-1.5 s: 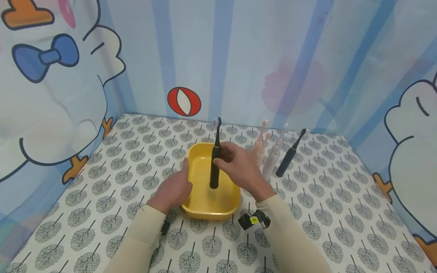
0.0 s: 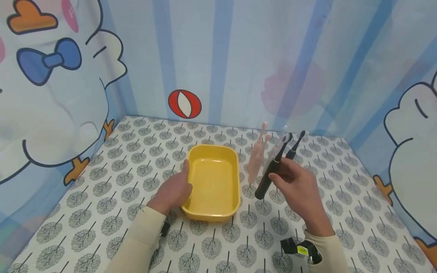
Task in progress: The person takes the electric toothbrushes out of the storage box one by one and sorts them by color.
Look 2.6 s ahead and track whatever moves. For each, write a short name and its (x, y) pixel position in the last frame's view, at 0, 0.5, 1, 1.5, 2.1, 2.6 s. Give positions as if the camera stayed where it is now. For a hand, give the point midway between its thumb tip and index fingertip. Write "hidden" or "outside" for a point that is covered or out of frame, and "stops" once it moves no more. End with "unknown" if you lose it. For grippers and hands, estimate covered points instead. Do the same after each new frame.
black electric toothbrush: (272, 169) (286, 167) (288, 163) (289, 165) stops
right hand: (267, 165) (279, 164) (282, 160) (283, 161) stops

